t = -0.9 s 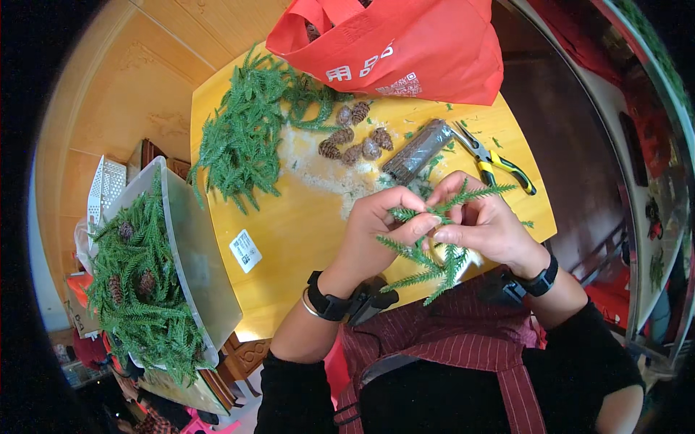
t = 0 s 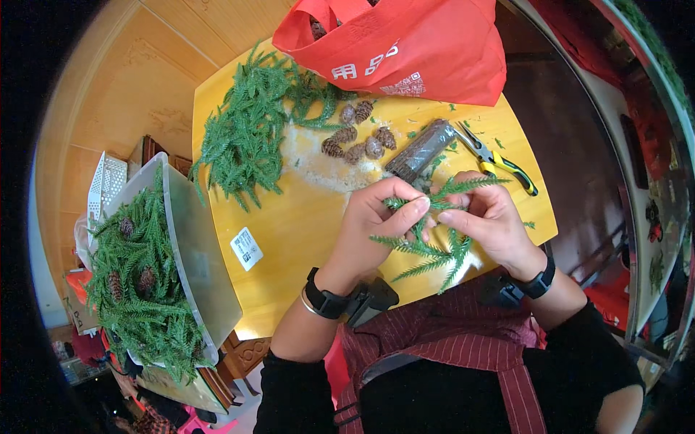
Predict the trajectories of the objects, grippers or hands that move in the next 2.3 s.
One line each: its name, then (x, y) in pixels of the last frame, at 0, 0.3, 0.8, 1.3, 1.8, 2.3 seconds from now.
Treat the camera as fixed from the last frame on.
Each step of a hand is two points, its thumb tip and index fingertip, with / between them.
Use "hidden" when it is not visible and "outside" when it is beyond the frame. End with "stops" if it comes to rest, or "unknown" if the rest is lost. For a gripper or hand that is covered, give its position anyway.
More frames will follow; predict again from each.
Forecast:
green artificial pine sprig: (437, 234) (433, 242) (437, 241) (433, 247) stops
left hand: (424, 202)/(423, 205) (422, 202)/(423, 211) (428, 211)/(430, 208) stops
right hand: (443, 216)/(443, 194) (449, 215)/(438, 206) (451, 216)/(442, 214) (448, 235)/(444, 226) (439, 238)/(442, 224) (440, 234)/(451, 221)

